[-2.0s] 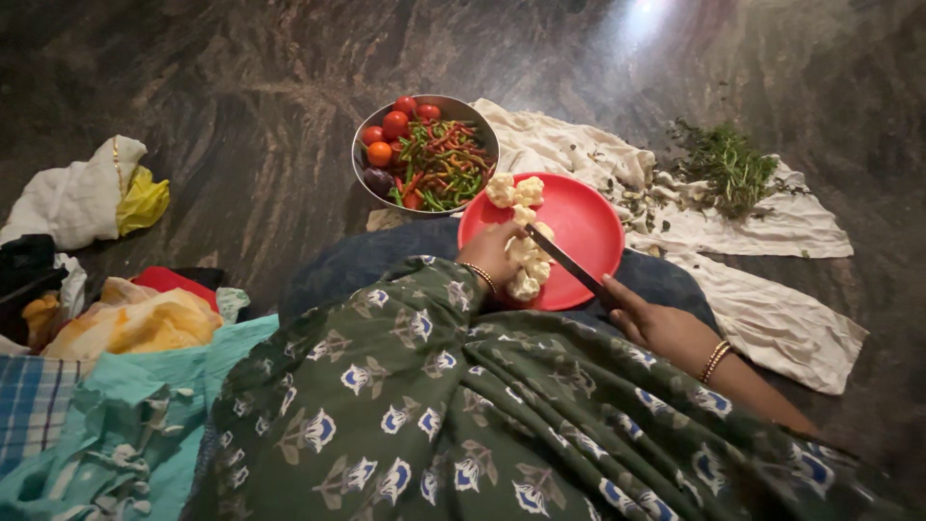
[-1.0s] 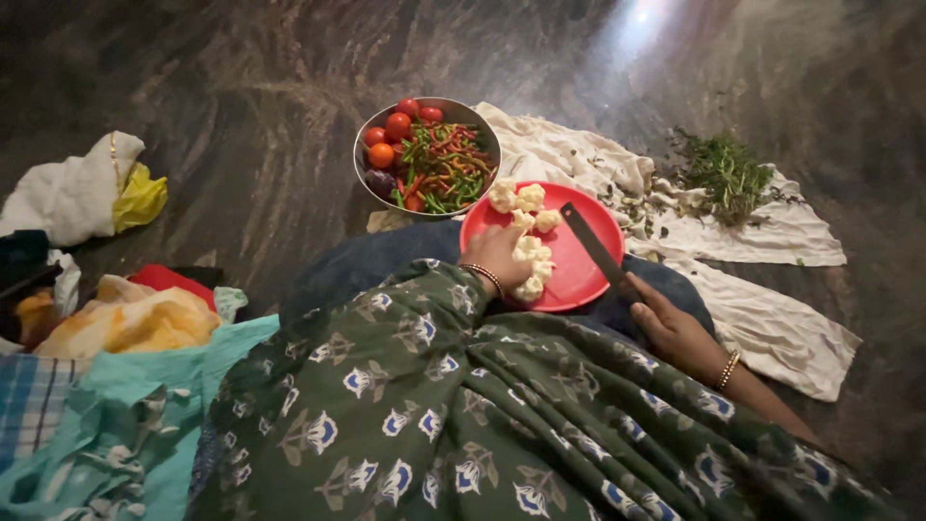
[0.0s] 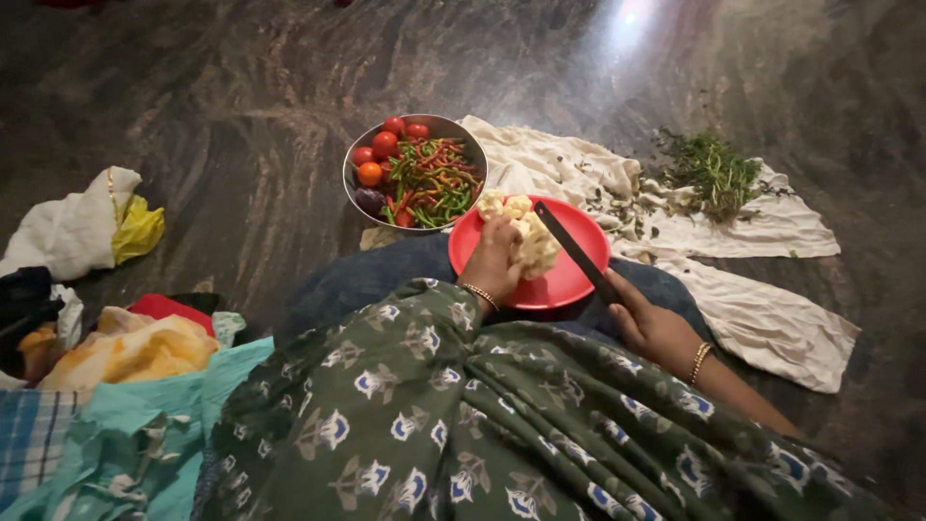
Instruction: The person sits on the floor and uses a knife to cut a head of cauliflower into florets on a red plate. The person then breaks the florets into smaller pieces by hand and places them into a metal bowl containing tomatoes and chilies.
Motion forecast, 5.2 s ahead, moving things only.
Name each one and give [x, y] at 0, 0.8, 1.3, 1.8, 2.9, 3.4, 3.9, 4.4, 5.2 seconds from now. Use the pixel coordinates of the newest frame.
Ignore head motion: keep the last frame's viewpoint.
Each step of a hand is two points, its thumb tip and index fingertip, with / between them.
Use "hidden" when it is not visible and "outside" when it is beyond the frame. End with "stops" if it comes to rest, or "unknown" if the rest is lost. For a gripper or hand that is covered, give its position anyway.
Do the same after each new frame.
dark-bladed knife: [577, 253] [559, 263] [550, 262] [551, 271] [586, 233] [559, 252] [569, 236] [568, 243] [559, 255]
large cauliflower chunk: [532, 246] [535, 249] [533, 239] [536, 247] [559, 249] stops
left hand: [524, 262]/[516, 241] [523, 262]/[527, 244] [520, 261]/[527, 243] [522, 266]/[533, 246] [506, 280]/[495, 252] [528, 272]/[501, 249] [504, 282]/[496, 246] [520, 287]/[504, 248] [509, 260]/[493, 238]
right hand: [616, 312]/[612, 272] [602, 317]/[598, 275] [586, 311]/[578, 275] [581, 308]/[571, 286] [611, 291]/[613, 259] [598, 307]/[593, 268] [606, 302]/[607, 261] [604, 301]/[604, 262] [600, 307]/[597, 271]

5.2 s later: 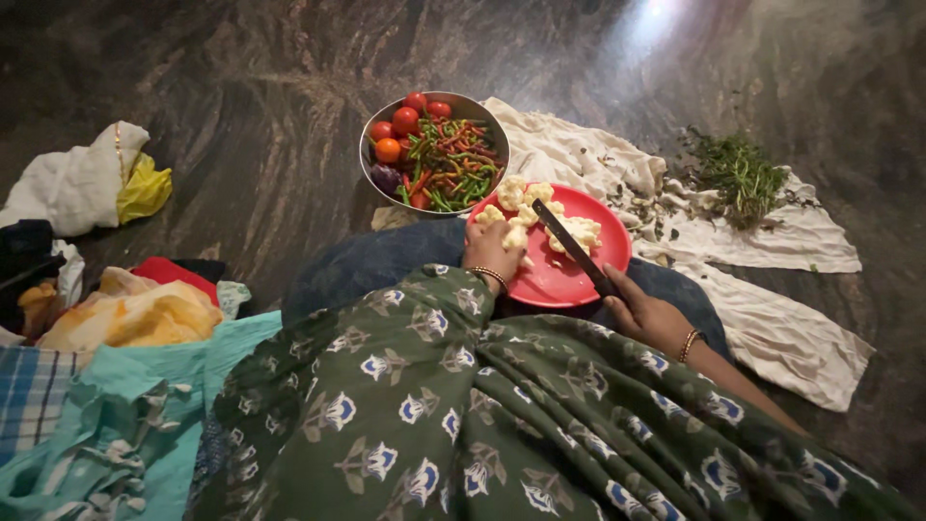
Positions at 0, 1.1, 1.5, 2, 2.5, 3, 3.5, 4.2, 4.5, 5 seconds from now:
dark-bladed knife: [573, 249] [563, 273] [564, 281] [601, 244] [668, 200] [662, 208] [646, 210] [631, 189] [647, 188] [702, 200]
red plate: [550, 245] [550, 245] [550, 245] [550, 245] [550, 245] [548, 256] [554, 252] [551, 244] [554, 245] [579, 244]
medium cauliflower floret: [514, 239] [523, 259] [511, 251] [505, 234] [509, 229] [456, 186] [425, 164] [421, 169] [404, 185] [404, 185]
left hand: [522, 251]/[507, 227] [517, 263]/[518, 246] [504, 256]/[499, 239] [500, 245]/[486, 226] [499, 242]/[490, 216] [458, 194]/[436, 183] [426, 170]/[407, 168] [406, 166]/[401, 172] [443, 183]/[443, 182] [486, 210]/[500, 203]
right hand: [611, 304]/[610, 268] [596, 310]/[586, 280] [603, 324]/[589, 290] [636, 295]/[624, 270] [638, 258]/[646, 248] [635, 240]/[640, 246] [627, 242]/[627, 247] [617, 249]/[621, 231] [623, 248]/[630, 234] [652, 260]/[662, 246]

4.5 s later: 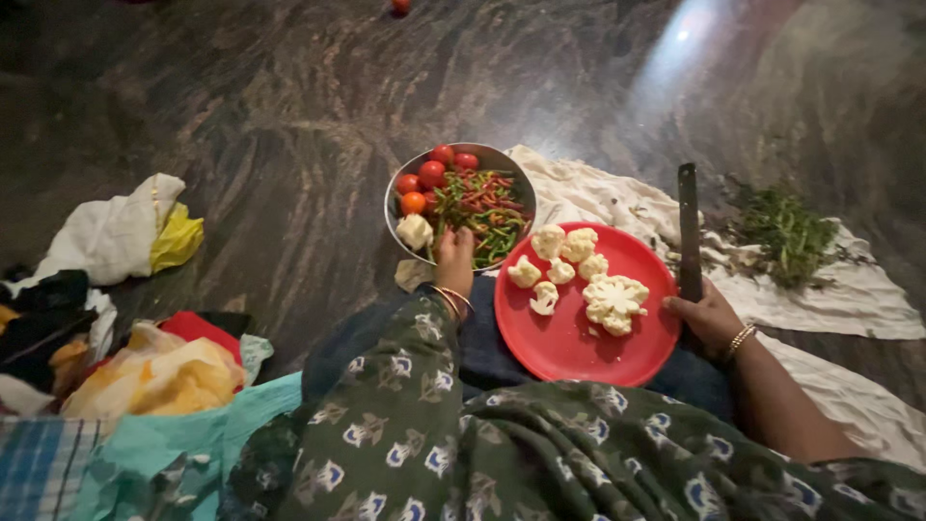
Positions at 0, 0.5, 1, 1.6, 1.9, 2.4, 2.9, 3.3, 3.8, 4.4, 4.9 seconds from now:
dark-bladed knife: [690, 236] [758, 257] [731, 292] [723, 277] [786, 290] [773, 306] [784, 307] [770, 302] [783, 291] [762, 300] [751, 300]
red plate: [587, 305] [609, 309] [604, 301] [599, 290] [642, 291] [651, 309] [656, 305] [646, 293] [651, 272] [613, 310] [617, 312]
metal bowl of tomatoes and chilies: [460, 205] [460, 205] [460, 205] [460, 205] [460, 205] [460, 205] [468, 206] [470, 207] [519, 207] [543, 291] [541, 294]
left hand: [464, 230]/[464, 227] [511, 269]/[526, 258] [513, 275]/[510, 261] [514, 274]/[518, 261] [518, 235]/[520, 227] [497, 227]/[474, 196] [408, 210]/[405, 215] [425, 225]/[417, 221] [464, 245]/[472, 246] [495, 315]/[481, 311] [505, 325]/[490, 313]
right hand: [664, 301]/[671, 285] [699, 322]/[711, 304] [690, 356]/[691, 339] [681, 345]/[689, 321] [716, 350]/[718, 336] [719, 358]/[718, 339] [717, 356]/[724, 328] [710, 349]/[719, 331] [717, 337]/[721, 318] [697, 354]/[704, 332] [701, 367]/[710, 351]

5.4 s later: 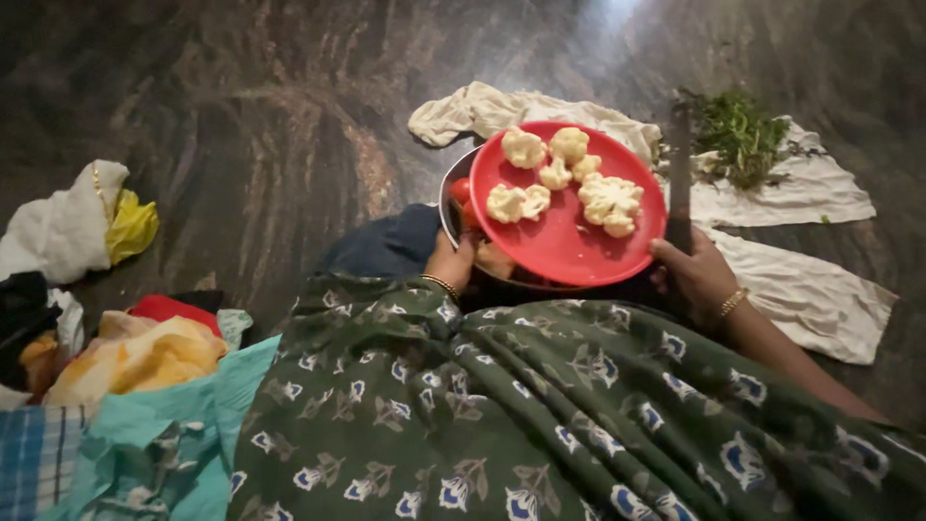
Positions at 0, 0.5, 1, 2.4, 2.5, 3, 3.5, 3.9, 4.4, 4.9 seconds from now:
dark-bladed knife: [680, 181] [656, 192] [674, 191] [728, 178] [714, 176] [642, 178] [646, 177] [698, 184] [712, 184] [726, 188]
red plate: [569, 204] [553, 220] [563, 220] [597, 223] [587, 224] [535, 227] [539, 225] [578, 229] [583, 226] [588, 220]
metal bowl of tomatoes and chilies: [509, 220] [493, 237] [491, 233] [494, 223] stops
medium cauliflower floret: [495, 259] hidden hidden [459, 246] [433, 230] [401, 213] [384, 207] [196, 280] [455, 238] [484, 274]
left hand: [470, 235]/[455, 233] [468, 269]/[447, 257] [497, 299]/[482, 260] [469, 258]/[442, 225] [440, 237]/[425, 223] [409, 221]/[390, 214] [401, 218]/[369, 204] [257, 287]/[228, 270] [469, 245]/[446, 225] [485, 266]/[481, 256]
right hand: [652, 242]/[655, 239] [637, 262]/[646, 247] [645, 262]/[650, 249] [690, 253]/[687, 230] [684, 246]/[680, 232] [627, 254]/[631, 247] [630, 255]/[634, 246] [667, 258]/[668, 249] [675, 256]/[672, 237] [675, 257]/[679, 234]

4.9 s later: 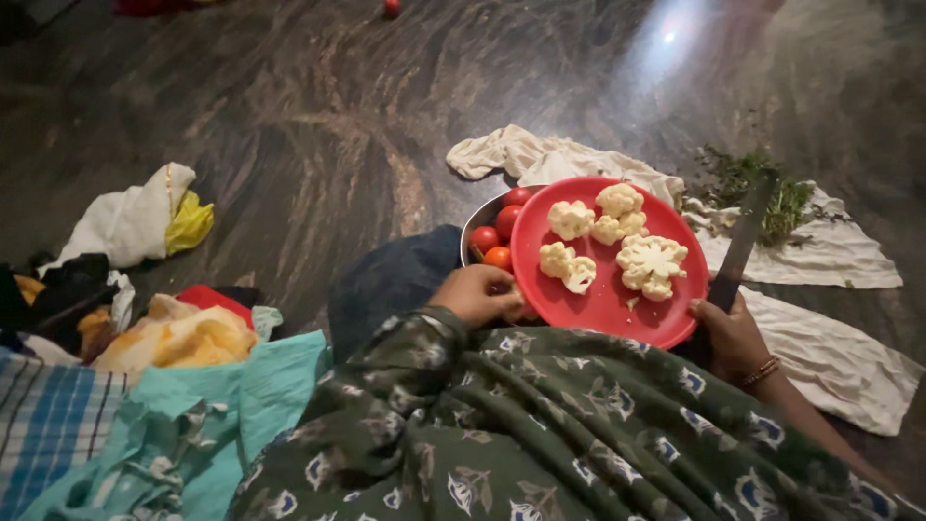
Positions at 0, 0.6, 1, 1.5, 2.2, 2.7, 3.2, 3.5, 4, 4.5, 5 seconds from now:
dark-bladed knife: [742, 243] [705, 238] [686, 245] [669, 250] [662, 244] [664, 242] [664, 246] [663, 243] [662, 243] [656, 244] [654, 246]
red plate: [609, 263] [594, 266] [588, 260] [578, 259] [575, 258] [575, 259] [579, 260] [577, 257] stops
small cut cauliflower floret with stem: [580, 274] [580, 274] [580, 274] [580, 274] [580, 274] [580, 274] [580, 274] [580, 274] [580, 274] [580, 274] [562, 260]
left hand: [513, 296]/[508, 288] [498, 272]/[473, 251] [487, 282]/[485, 257] [489, 274]/[482, 257] [484, 305]/[471, 266] [487, 285]/[474, 257] [505, 313]/[499, 282] [510, 306]/[496, 289] [494, 276]/[486, 251] [519, 296]/[474, 236] [558, 269]/[551, 244]
right hand: [693, 304]/[696, 284] [675, 299]/[678, 298] [662, 309]/[668, 295] [651, 311]/[656, 304] [647, 312]/[653, 300] [648, 307]/[654, 300] [646, 310]/[656, 296] [649, 306]/[656, 298] [648, 304]/[652, 296] stops

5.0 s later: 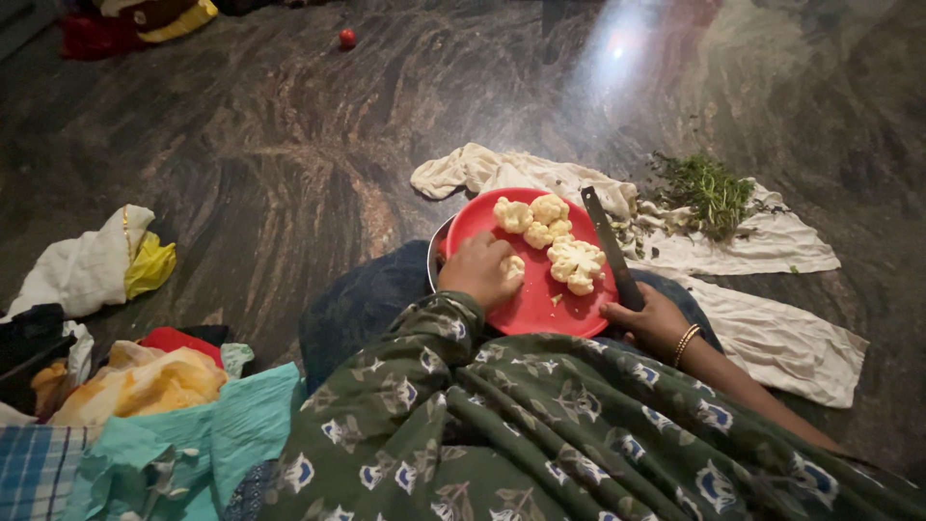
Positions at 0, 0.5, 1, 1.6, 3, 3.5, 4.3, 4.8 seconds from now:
dark-bladed knife: [609, 247] [608, 250] [646, 192] [565, 211] [564, 226] [576, 228] [655, 209] [726, 287]
small cauliflower floret: [496, 254] [501, 250] [510, 256] [519, 259] hidden [519, 251] [528, 258] [520, 254]
small cut cauliflower floret with stem: [514, 269] [533, 273] [533, 273] [533, 273] [553, 270] [547, 275] [534, 274] hidden
left hand: [518, 276]/[510, 253] [514, 243]/[506, 231] [502, 241]/[511, 237] [503, 235]/[524, 247] [536, 254]/[556, 249] [504, 247]/[514, 227] [514, 254]/[524, 239] [523, 262]/[526, 234]
right hand: [602, 308]/[612, 302] [602, 313]/[609, 304] [650, 238]/[638, 230] [577, 243]/[573, 257] [567, 270]/[563, 273] [569, 270]/[571, 263] [646, 259]/[663, 237] [717, 308]/[735, 296]

